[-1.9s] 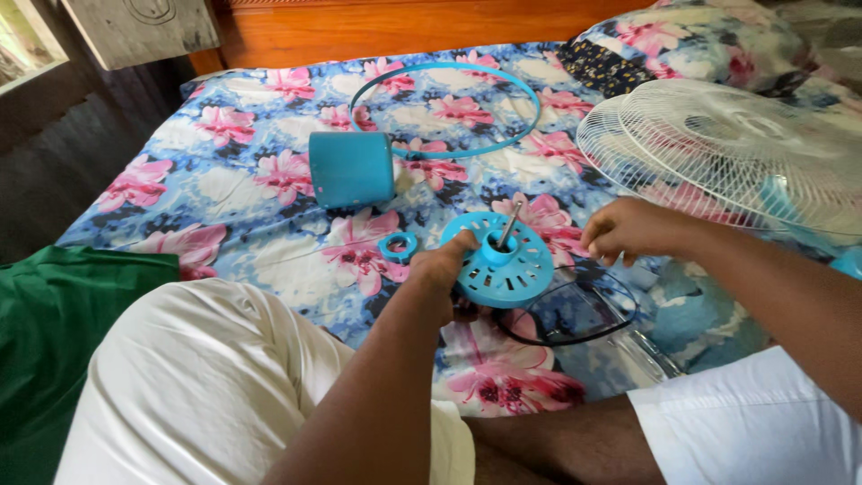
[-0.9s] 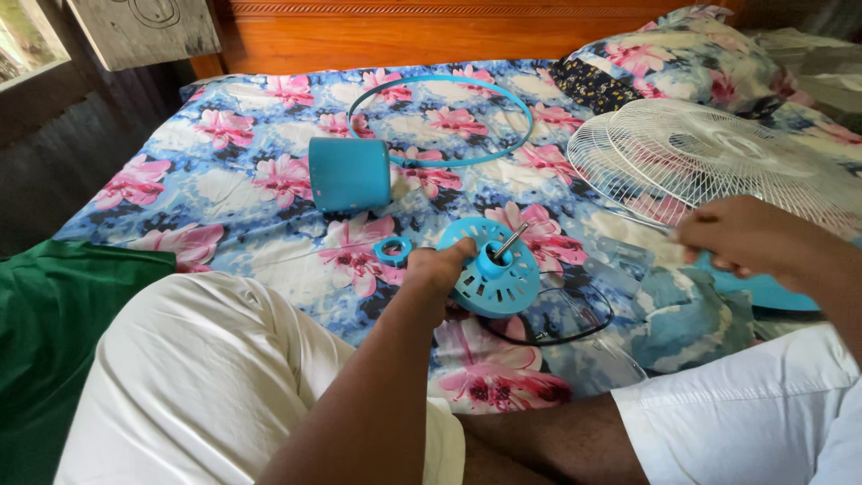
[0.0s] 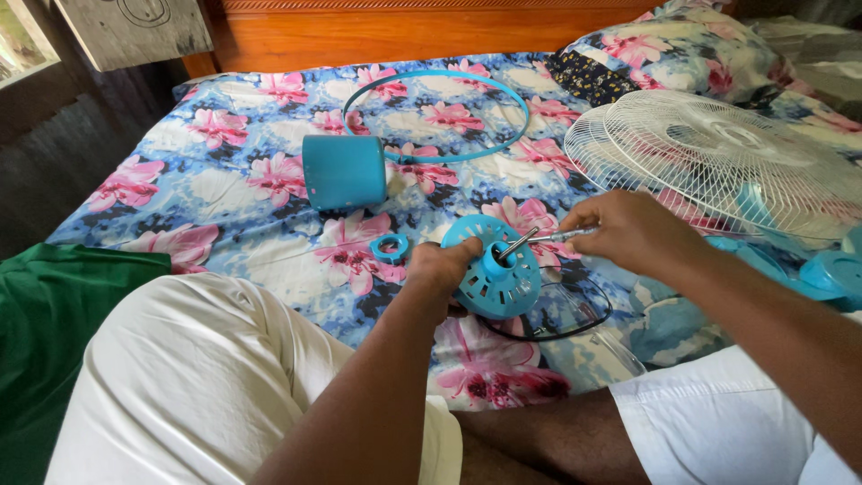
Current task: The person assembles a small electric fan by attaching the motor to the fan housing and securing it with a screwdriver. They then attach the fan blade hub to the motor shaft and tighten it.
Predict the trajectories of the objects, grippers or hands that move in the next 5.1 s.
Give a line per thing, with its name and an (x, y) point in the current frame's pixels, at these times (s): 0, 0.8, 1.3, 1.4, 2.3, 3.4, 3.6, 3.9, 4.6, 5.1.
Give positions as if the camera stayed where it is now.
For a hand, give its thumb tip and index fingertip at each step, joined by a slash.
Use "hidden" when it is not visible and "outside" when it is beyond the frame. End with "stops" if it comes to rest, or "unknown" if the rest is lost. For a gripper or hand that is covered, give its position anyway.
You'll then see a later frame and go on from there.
fan motor with blue slotted cover: (494, 265) (498, 273) (499, 276) (502, 274) (500, 278) (505, 279) (506, 279) (505, 278) (505, 280) (491, 260)
left hand: (483, 246)/(462, 261) (491, 255)/(459, 266) (495, 256)/(461, 268) (497, 257)/(462, 268) (495, 260)/(457, 267) (503, 262)/(461, 264) (503, 261)/(462, 262) (502, 260)/(461, 262) (504, 259)/(463, 259) (470, 243)/(446, 248)
right hand: (570, 248)/(566, 232) (567, 249)/(586, 253) (570, 235)/(586, 239) (573, 249)/(578, 237) (573, 228)/(600, 245) (571, 229)/(586, 242) (568, 240)/(578, 241) (567, 241)/(575, 243) (569, 233)/(580, 241) (561, 315)/(555, 302)

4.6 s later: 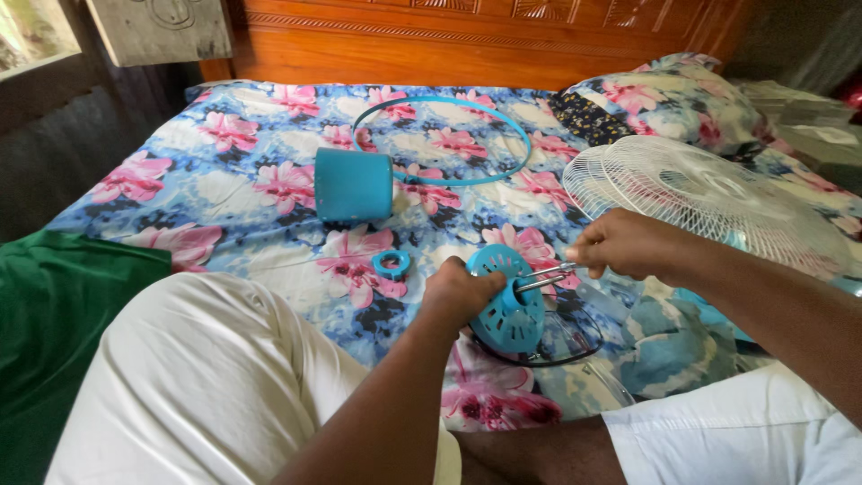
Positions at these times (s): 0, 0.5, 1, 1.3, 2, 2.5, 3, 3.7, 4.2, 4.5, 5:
fan motor with blue slotted cover: (506, 298) (492, 278) stops
slim metal screwdriver: (562, 268) hidden hidden hidden (597, 343) stops
left hand: (508, 277)/(466, 275) (474, 260)/(449, 264) (460, 244)/(457, 261) (460, 243)/(459, 263) (463, 244)/(448, 264) (463, 242)/(448, 266) (464, 242)/(453, 264) (464, 241)/(452, 264) (463, 242)/(451, 260) (478, 260)/(453, 265) (477, 262)/(452, 263)
right hand: (570, 257)/(579, 265) (557, 336)/(551, 323) (539, 358)/(534, 351) (542, 355)/(542, 356) (516, 216)/(513, 214) (483, 260)/(477, 253) (482, 259)/(486, 257) (482, 259)/(490, 260) (480, 258)/(493, 258) (484, 257)/(489, 254) (482, 256)/(486, 254)

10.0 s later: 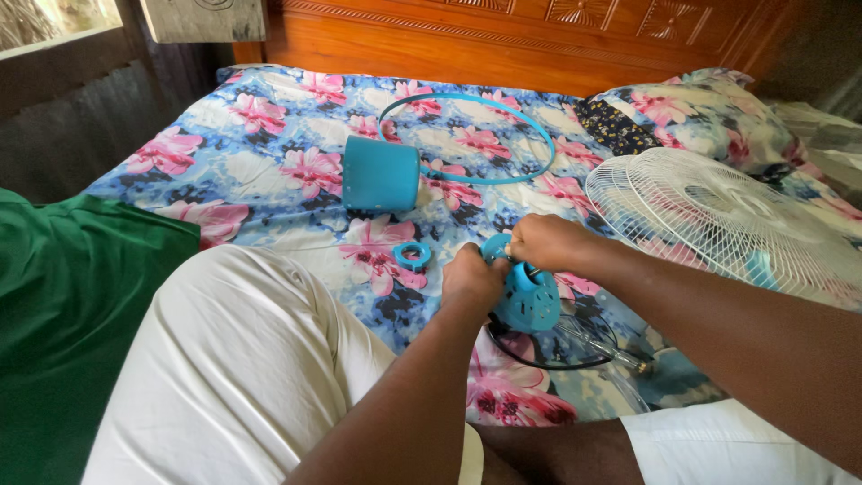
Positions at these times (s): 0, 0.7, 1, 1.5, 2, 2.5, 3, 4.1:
slim metal screwdriver: (620, 354) (592, 346) (611, 313) (568, 245) (559, 249) (557, 242) (558, 243) (546, 241)
left hand: (507, 265)/(484, 262) (498, 251)/(468, 251) stops
right hand: (511, 253)/(524, 258) (596, 372)/(606, 360) (622, 304)/(627, 305) (582, 261)/(569, 240) (586, 259)/(568, 242) (582, 254)/(566, 238) (583, 252)/(564, 239) (550, 222)/(575, 235)

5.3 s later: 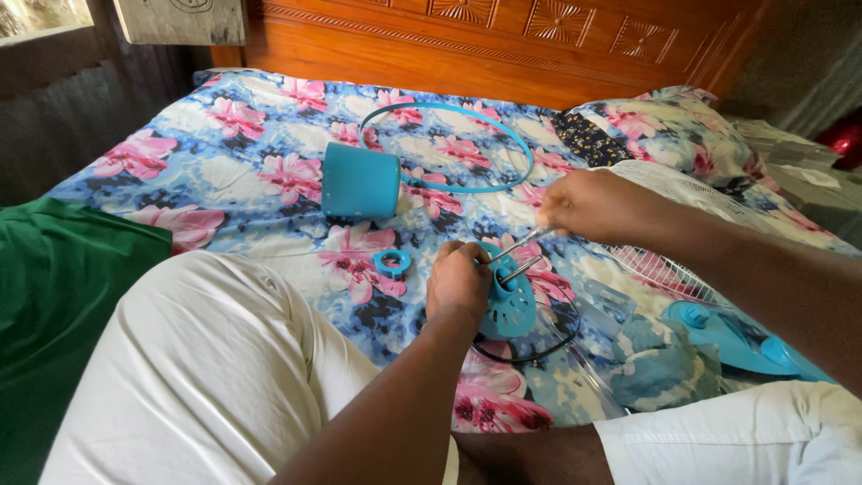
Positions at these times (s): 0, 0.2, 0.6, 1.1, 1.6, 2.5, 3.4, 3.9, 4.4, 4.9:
slim metal screwdriver: (529, 238) (538, 233) (530, 240) (527, 240) (532, 241) (531, 243) (553, 301) (564, 329) (569, 329) (542, 275)
left hand: (484, 270)/(485, 259) (489, 272)/(488, 262) (486, 272)/(487, 262) (486, 271)/(486, 261) (487, 272)/(486, 260) (487, 272)/(487, 262) (480, 277)/(468, 241) (494, 263)/(470, 298) (491, 290)/(478, 291) (487, 294)/(483, 294)
right hand: (543, 220)/(556, 229) (535, 235)/(528, 212) (545, 209)/(573, 227) (539, 210)/(562, 229) (545, 215)/(570, 235) (543, 217)/(573, 238) (546, 225)/(547, 237) (579, 375)/(592, 376) (600, 376)/(600, 371) (527, 301)/(526, 300)

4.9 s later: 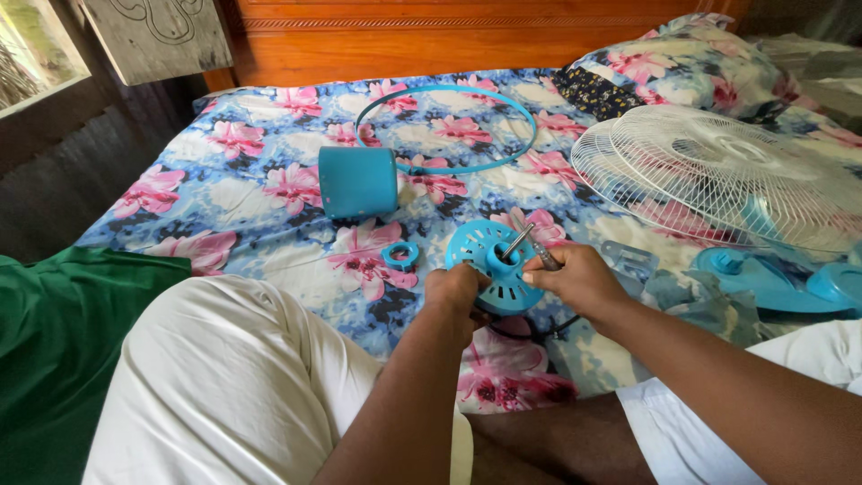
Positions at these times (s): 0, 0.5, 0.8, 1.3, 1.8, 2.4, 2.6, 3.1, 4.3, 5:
slim metal screwdriver: (539, 249) (535, 247) (535, 246) (533, 244) (532, 248) (535, 250) (534, 251) (537, 249) (571, 278) (580, 281)
left hand: (486, 277)/(483, 278) (485, 279)/(478, 278) (487, 277)/(481, 277) (490, 276)/(480, 276) (491, 279)/(479, 277) (489, 277)/(477, 275) (490, 277)/(481, 277) (530, 285)/(446, 281) stops
right hand: (527, 279)/(527, 277) (528, 276)/(525, 278) (524, 274)/(523, 278) (526, 274)/(537, 281) (526, 278)/(540, 283) (524, 275)/(544, 285) (525, 273)/(538, 284) (526, 277)/(533, 283) (591, 285)/(586, 278) (594, 298)/(582, 278)

